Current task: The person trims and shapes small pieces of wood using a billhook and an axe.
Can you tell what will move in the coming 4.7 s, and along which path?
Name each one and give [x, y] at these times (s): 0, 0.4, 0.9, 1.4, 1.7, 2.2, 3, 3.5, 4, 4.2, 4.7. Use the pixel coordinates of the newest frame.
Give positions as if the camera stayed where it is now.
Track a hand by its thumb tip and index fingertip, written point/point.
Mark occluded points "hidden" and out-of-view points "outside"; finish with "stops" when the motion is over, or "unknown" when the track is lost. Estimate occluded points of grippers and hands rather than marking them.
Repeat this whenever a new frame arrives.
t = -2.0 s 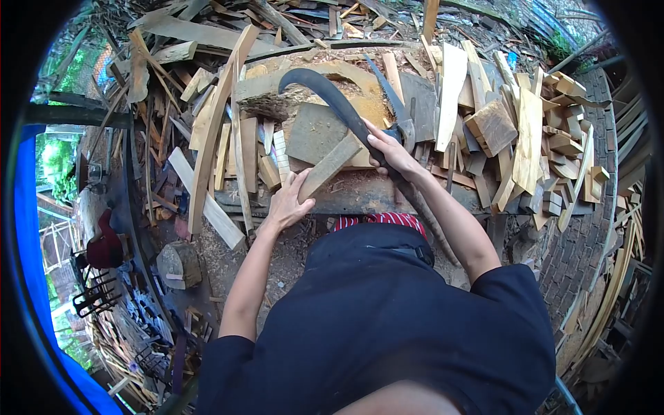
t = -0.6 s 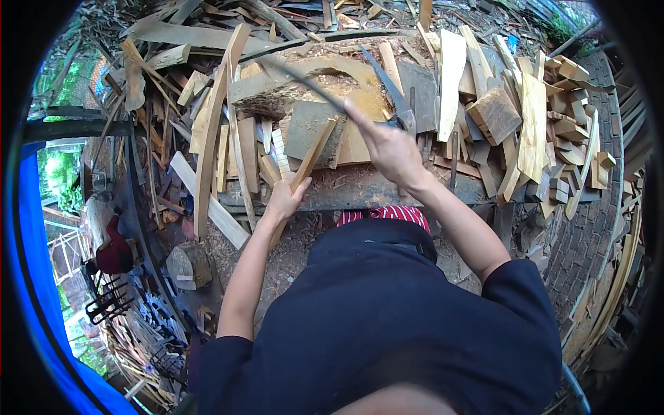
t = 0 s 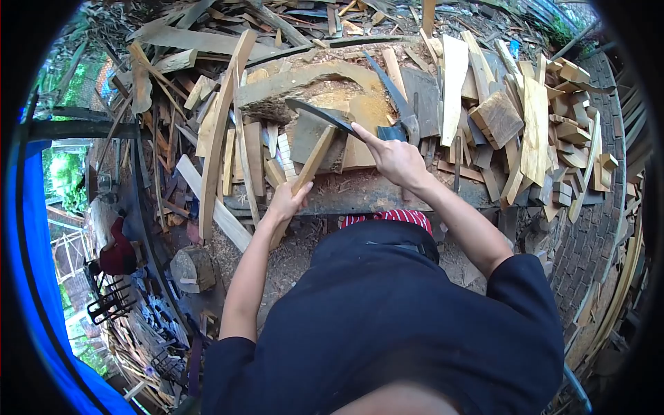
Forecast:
long-handled billhook: [363, 138] [358, 124] [354, 121] [346, 122] [363, 140] [363, 135] [362, 139] [346, 138] [402, 135] [445, 138] [458, 128]
flat yellowish wood slat: [303, 182] [304, 183] [303, 185] [302, 184] [303, 183] [296, 186] [292, 201] [294, 209] [285, 197] [283, 198] [290, 202]
left hand: [312, 181]/[308, 188] [313, 184]/[315, 180] [314, 184]/[316, 181] [314, 185]/[315, 187] [316, 186]/[305, 169] [313, 187]/[289, 170] [300, 176]/[310, 192] [293, 174]/[319, 192] [270, 166]/[305, 166] [266, 164]/[300, 168] [272, 168]/[299, 175]
right hand: [370, 142]/[357, 119] [366, 140]/[353, 109] [361, 134]/[349, 104] [361, 134]/[351, 101] [367, 144]/[356, 120] [369, 139]/[359, 118] [369, 146]/[359, 125] [360, 147]/[348, 128] [414, 157]/[412, 139] [445, 152]/[448, 141] [385, 120]/[390, 104]

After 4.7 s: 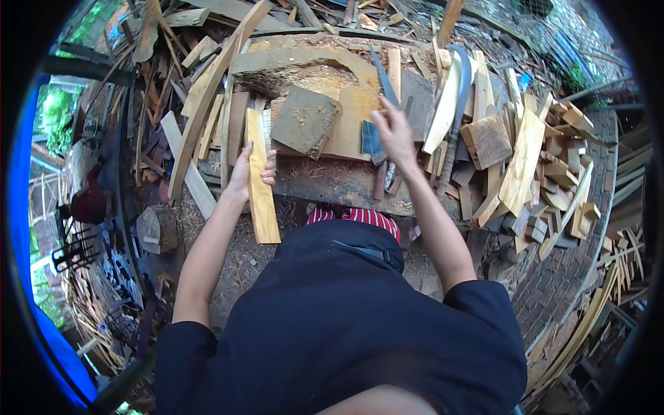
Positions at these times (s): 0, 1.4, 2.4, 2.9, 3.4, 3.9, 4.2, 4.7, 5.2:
flat yellowish wood slat: [259, 176] [260, 190] [283, 177] [273, 178] [268, 177] [273, 170] [286, 163] [292, 140] [298, 121]
square grey wood block: [305, 121] [431, 61] stops
hand saw with curved grip: [389, 91] [389, 91] [389, 91] [389, 91] [389, 91] [389, 91] [389, 91] [389, 91] [393, 106]
left hand: [249, 139]/[274, 152] [243, 158]/[268, 166] [280, 142]/[305, 150] [263, 145]/[287, 150] [261, 150]/[284, 160] [266, 142]/[286, 152] [282, 133]/[299, 147] [288, 124]/[292, 124] [301, 126]/[278, 100]
right hand: [371, 114]/[381, 100] [441, 56]/[454, 57] [517, 244]/[484, 164] [361, 385]/[350, 293] [279, 223]/[284, 179] [333, 304]/[327, 277] [369, 262]/[359, 245] [344, 178]/[338, 182] [384, 152]/[404, 147]

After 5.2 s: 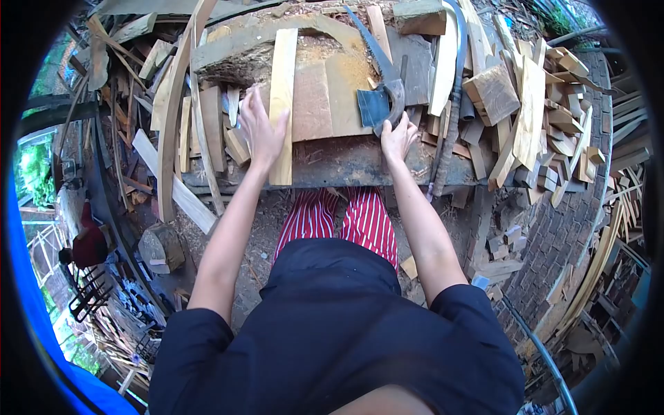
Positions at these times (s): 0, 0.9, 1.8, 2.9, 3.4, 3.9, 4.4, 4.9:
hand saw with curved grip: [386, 68] [500, 24] [463, 88] stops
flat metal blade with cloth-wrapped handle: [436, 161] [436, 161] [436, 161] [439, 154] [432, 165] [403, 118] [383, 90] [383, 90]
left hand: [288, 112]/[253, 88] [293, 166]/[269, 140] [279, 130]/[267, 103] [117, 292]/[107, 281] [109, 296]/[102, 288] [153, 335]/[147, 332] [170, 332]/[166, 330] [334, 412]/[322, 410]
right hand: [385, 121]/[406, 112] [490, 81]/[496, 76] [369, 153]/[372, 141] [436, 161]/[444, 156] [438, 154]/[440, 158] [420, 98]/[419, 97] [464, 163]/[479, 156] [469, 166]/[484, 158]

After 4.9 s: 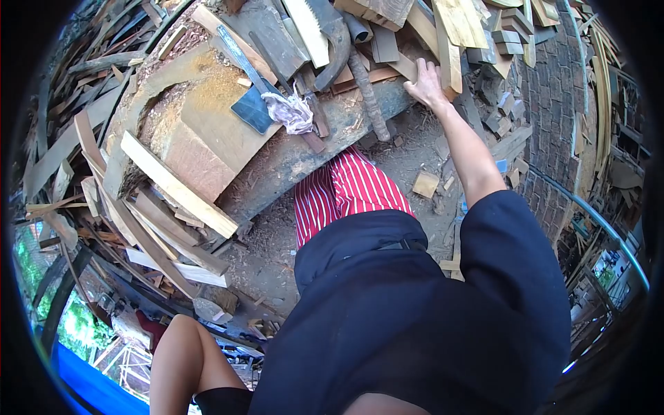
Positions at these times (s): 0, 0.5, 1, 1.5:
thin reddish wood strip: [371, 78] [371, 76] [378, 97] [294, 92]
right hand: [407, 82]/[418, 62] [400, 85]/[392, 65] [391, 114]/[402, 105] [315, 118]/[323, 93]

